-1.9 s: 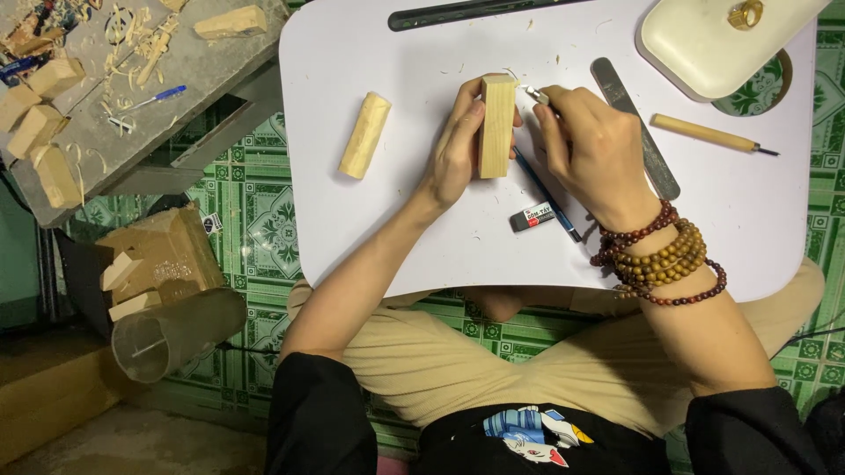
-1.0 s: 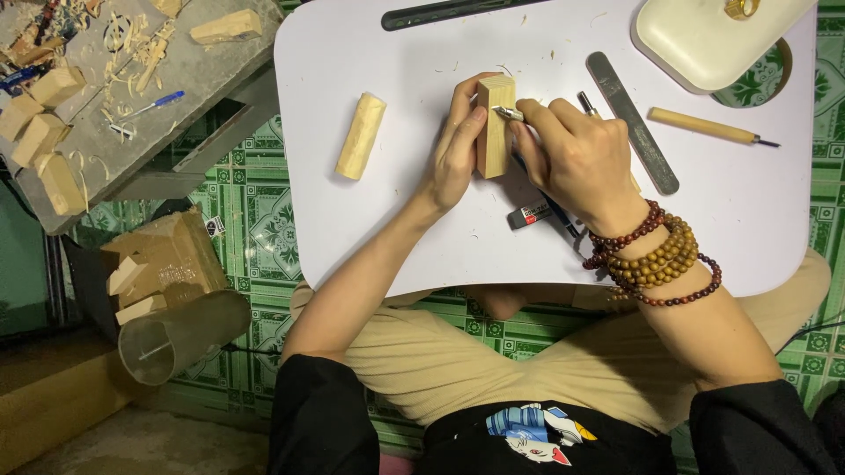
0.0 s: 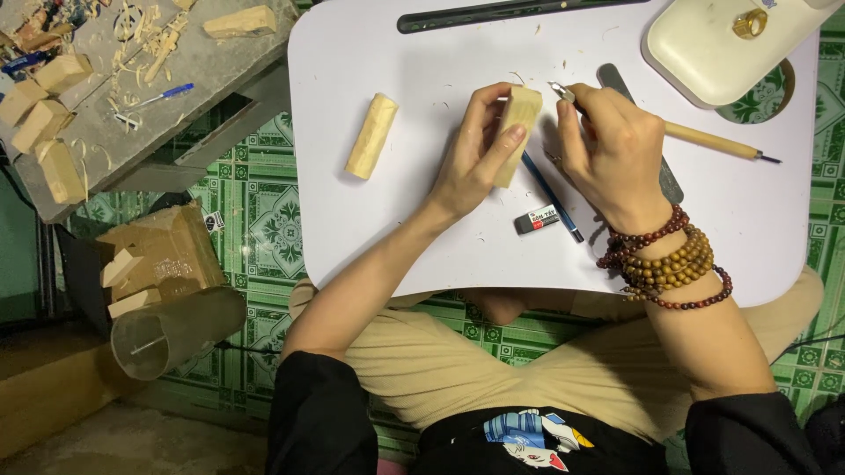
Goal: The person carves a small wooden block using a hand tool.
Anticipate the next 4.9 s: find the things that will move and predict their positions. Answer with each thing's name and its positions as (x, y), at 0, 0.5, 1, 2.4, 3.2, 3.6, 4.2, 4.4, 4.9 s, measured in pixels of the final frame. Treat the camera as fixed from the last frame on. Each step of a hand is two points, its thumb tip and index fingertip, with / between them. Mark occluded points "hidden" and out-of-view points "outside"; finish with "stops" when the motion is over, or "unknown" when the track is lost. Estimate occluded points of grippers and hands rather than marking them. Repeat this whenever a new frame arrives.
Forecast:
rectangular wooden block: (516, 132) (503, 124) (492, 112) (491, 122) (496, 118) stops
metal-tipped carving knife: (568, 96) (556, 111) (541, 120) (529, 120) (530, 118) (531, 121) (528, 109) (529, 108) (528, 117)
left hand: (519, 131)/(515, 92) (530, 136)/(507, 90) (503, 121)/(494, 71) (517, 119)/(491, 126) (516, 118)/(507, 91) (518, 120)/(500, 105) (521, 118)/(505, 111) (524, 120)/(506, 107) (516, 119)/(502, 95)
right hand: (568, 101)/(567, 100) (559, 115)/(555, 109) (543, 126)/(544, 119) (537, 117)/(537, 122) (534, 124)/(539, 127) (536, 125)/(536, 128) (530, 120)/(531, 114) (530, 119)/(533, 112) (531, 123)/(535, 127)

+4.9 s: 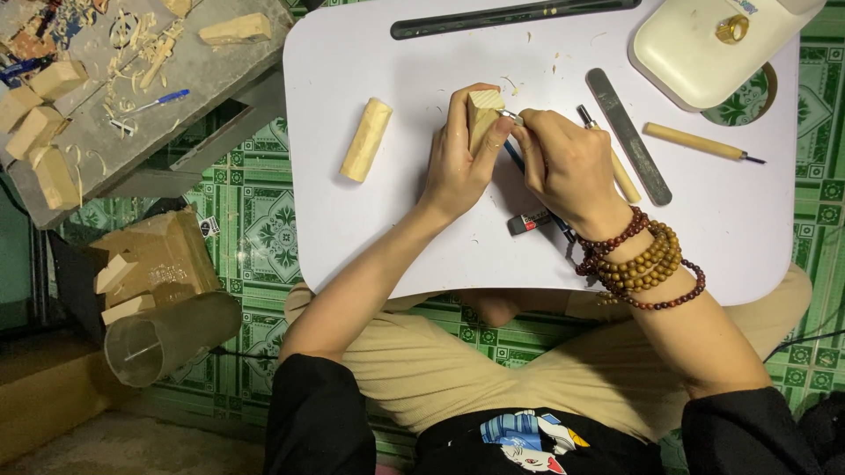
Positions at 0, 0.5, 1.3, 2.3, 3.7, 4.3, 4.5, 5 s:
metal-tipped carving knife: (516, 119) (517, 122) (530, 104) (520, 127) (519, 129) (524, 110) (517, 120) (517, 125)
left hand: (504, 120)/(491, 97) (503, 119)/(484, 117) (473, 102)/(506, 87) (508, 120)/(508, 115) (510, 123)/(500, 128) (525, 123)/(504, 117) (509, 129)/(506, 104) (509, 123)/(496, 128)
right hand: (519, 124)/(524, 128) (519, 125)/(523, 131) (526, 111)/(528, 112) (525, 129)/(521, 131) (523, 129)/(529, 141) (525, 120)/(527, 116) (518, 127)/(521, 128) (524, 125)/(524, 133)

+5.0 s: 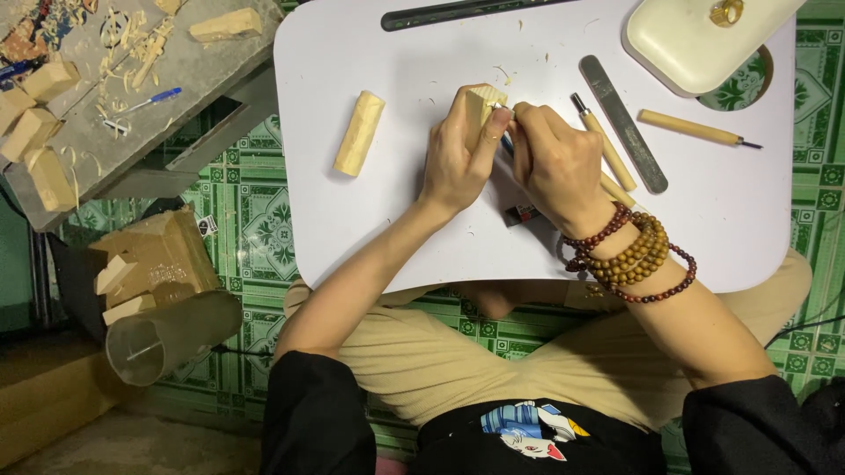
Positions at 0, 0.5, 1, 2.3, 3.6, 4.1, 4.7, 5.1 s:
rectangular wooden block: (482, 113) (486, 113) (480, 121) (488, 111) (476, 107) (464, 115) (461, 124) (465, 127)
metal-tipped carving knife: (511, 115) (528, 96) (517, 123) (527, 111) (526, 98) (524, 95) (514, 100) (524, 106)
left hand: (502, 112)/(490, 118) (512, 124)/(507, 94) (503, 129)/(496, 106) (502, 122)/(500, 88) (468, 83)/(479, 106) (448, 71)/(486, 76) (463, 85)/(478, 66) (471, 88)/(483, 75)
right hand: (517, 114)/(518, 123) (525, 104)/(529, 101) (515, 130)/(516, 123) (535, 113)/(527, 105) (531, 103)/(531, 104) (526, 105)/(530, 104) (517, 114)/(520, 105) (528, 118)/(527, 114)

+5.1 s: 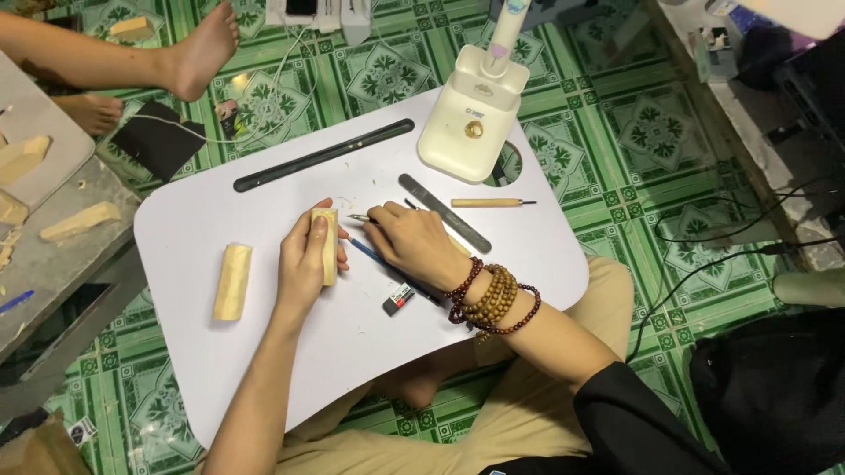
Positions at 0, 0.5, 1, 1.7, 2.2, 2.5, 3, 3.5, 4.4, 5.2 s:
metal-tipped carving knife: (366, 219) (368, 213) (371, 208) (370, 212) (367, 209) (353, 235) (357, 227) (352, 232) (353, 221) (351, 231)
left hand: (319, 217)/(331, 203) (334, 215)/(340, 211) (326, 213)/(341, 215) (333, 214)/(345, 212) (294, 219)/(341, 213) (292, 218)/(334, 208) (345, 236)/(334, 198) (351, 232)/(336, 204) (347, 226)/(330, 208) (338, 229)/(326, 222)
right hand: (370, 227)/(371, 223) (375, 221)/(376, 215) (379, 218)/(378, 208) (379, 222)/(377, 210) (373, 221)/(369, 211) (359, 241)/(355, 233) (361, 233)/(362, 226) (357, 237)/(354, 232) (362, 228)/(360, 226) (361, 232)/(355, 232)

